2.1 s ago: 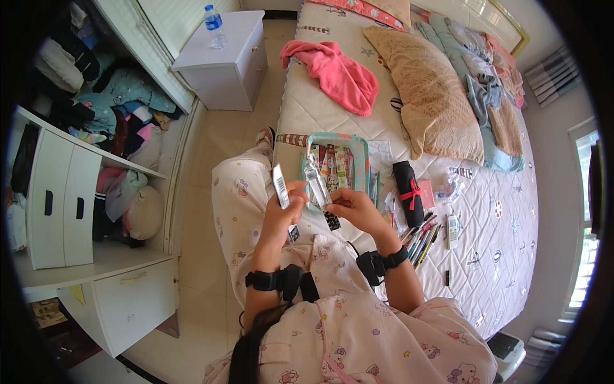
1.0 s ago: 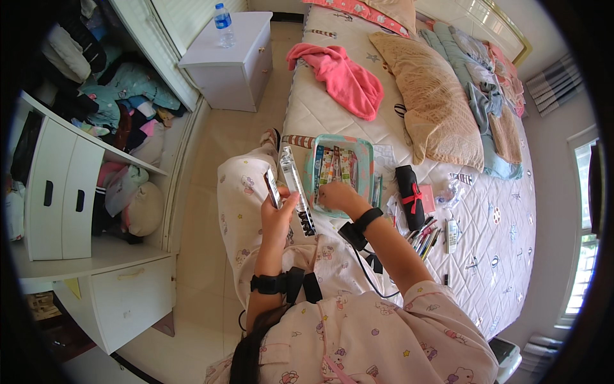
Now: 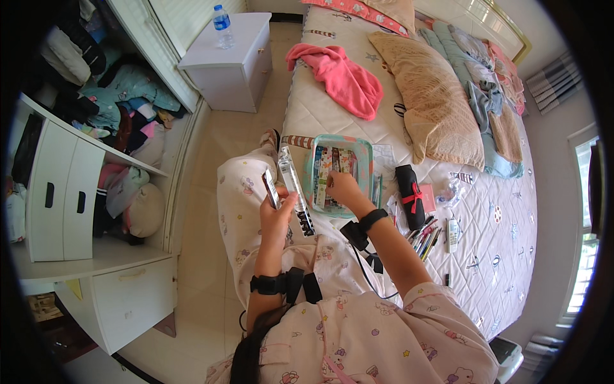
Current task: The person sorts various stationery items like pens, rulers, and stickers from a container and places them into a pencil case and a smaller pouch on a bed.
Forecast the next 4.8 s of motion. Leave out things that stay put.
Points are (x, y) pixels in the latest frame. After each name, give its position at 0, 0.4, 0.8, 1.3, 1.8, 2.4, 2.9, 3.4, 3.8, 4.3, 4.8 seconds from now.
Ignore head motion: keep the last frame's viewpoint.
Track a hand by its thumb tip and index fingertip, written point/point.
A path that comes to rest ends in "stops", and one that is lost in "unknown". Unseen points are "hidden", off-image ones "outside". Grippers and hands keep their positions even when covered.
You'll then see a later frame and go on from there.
silver refill packet with black dotted end: (296, 191) (296, 192) (295, 191) (293, 190) (295, 191) (334, 185) (347, 179) (347, 181) (346, 184) (346, 184) hidden
white and black barcoded refill packet: (273, 192) (273, 193) (272, 191) (271, 191) (271, 192) (318, 183) (340, 173) (344, 174) (346, 178) (343, 175) (334, 184)
left hand: (293, 194)/(291, 196) (294, 194)/(291, 196) (293, 194)/(290, 195) (292, 193)/(290, 194) (293, 194)/(291, 195) (333, 191)/(328, 188) (345, 185)/(345, 181) (340, 186)/(342, 182) (339, 187)/(339, 184) (343, 185)/(341, 182) (342, 174)/(351, 172)
right hand: (329, 190)/(331, 185) (334, 195)/(333, 186) (334, 194)/(333, 183) (321, 202)/(321, 202) (319, 204)/(321, 207) (341, 197)/(341, 194) (372, 183)/(375, 176) (372, 193)/(372, 188) (368, 196)/(368, 190) (371, 195)/(371, 190) (362, 183)/(360, 174)

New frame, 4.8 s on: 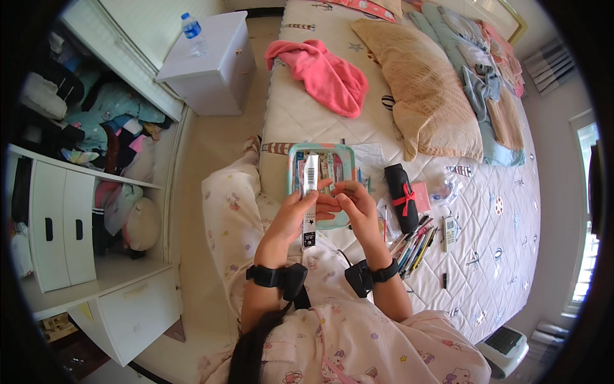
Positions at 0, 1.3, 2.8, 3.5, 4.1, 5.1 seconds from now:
white and black barcoded refill packet: (310, 200) (319, 185) (298, 179) hidden hidden hidden
reddish-brown patterned refill packet: hidden (286, 210) (287, 207) (287, 209) (317, 178) (315, 173)
left hand: (316, 191)/(329, 185) (305, 218)/(305, 216) (294, 218)/(294, 212) (287, 193)/(309, 209) (322, 192)/(314, 178) (319, 204)/(321, 184)
right hand: (340, 196)/(339, 186) (314, 224)/(314, 218) (293, 194)/(294, 183) (311, 213)/(308, 208) (321, 187)/(324, 184) (325, 184)/(327, 176)

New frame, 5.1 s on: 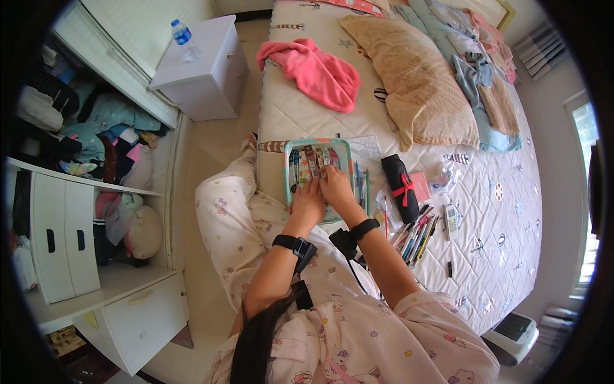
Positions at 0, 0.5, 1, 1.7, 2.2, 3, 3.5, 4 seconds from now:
bunch of pens and pencils: (416, 237) (416, 237) (416, 237) (416, 237) (419, 242) (429, 244) (438, 244) (437, 248)
left hand: (319, 200)/(319, 180) (322, 202)/(322, 184) (317, 199)/(319, 182) (318, 202)/(318, 185) (285, 190)/(287, 177) (279, 203)/(284, 192) (280, 201)/(285, 191) (294, 205)/(300, 197)
right hand: (323, 179)/(324, 171) (327, 195)/(326, 187) (325, 203)/(325, 198) (331, 212)/(327, 203) (422, 236)/(433, 232) (420, 240)/(428, 238) (430, 240)/(443, 236) (419, 231)/(426, 235)

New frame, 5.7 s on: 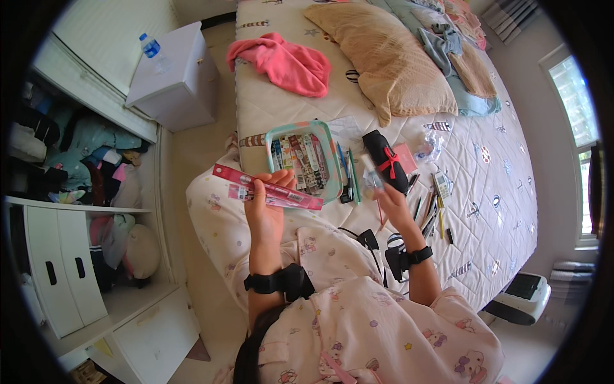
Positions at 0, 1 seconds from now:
long red and pink stationery packets: (270, 190) (321, 223)
left hand: (259, 180)/(271, 177) (331, 225)/(337, 219)
right hand: (381, 192)/(378, 199) (325, 202)/(315, 214)

